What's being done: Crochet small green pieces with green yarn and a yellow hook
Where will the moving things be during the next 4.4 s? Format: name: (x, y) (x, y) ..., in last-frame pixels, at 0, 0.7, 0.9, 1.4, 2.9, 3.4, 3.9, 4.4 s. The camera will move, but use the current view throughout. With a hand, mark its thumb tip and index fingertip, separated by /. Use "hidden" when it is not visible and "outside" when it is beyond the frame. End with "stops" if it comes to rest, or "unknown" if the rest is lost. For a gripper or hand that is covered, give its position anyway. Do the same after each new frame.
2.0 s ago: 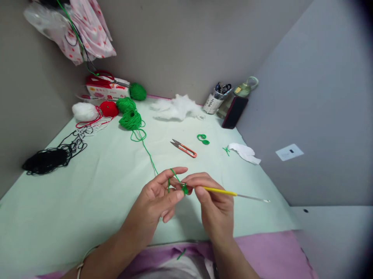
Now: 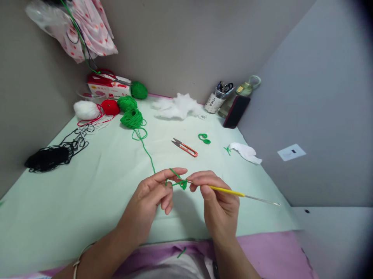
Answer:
yellow crochet hook: (226, 191) (223, 181) (208, 230) (225, 190) (219, 184) (215, 183) (221, 191) (219, 189)
small green crochet piece on working yarn: (183, 184) (182, 189) (184, 189) (187, 187) (188, 187) (195, 194) (192, 193) (192, 193)
left hand: (176, 183)/(186, 172) (183, 184)/(186, 174) (186, 181)/(185, 166) (188, 185)/(185, 166) (189, 187)/(191, 175) (189, 190)/(191, 182) (191, 191)/(191, 177) (190, 189)/(192, 175)
right hand: (202, 185)/(193, 185) (208, 183)/(196, 186) (190, 199)/(180, 193) (201, 185)/(191, 184) (198, 183)/(192, 182) (197, 188)/(198, 186) (194, 189)/(198, 189) (193, 190)/(197, 190)

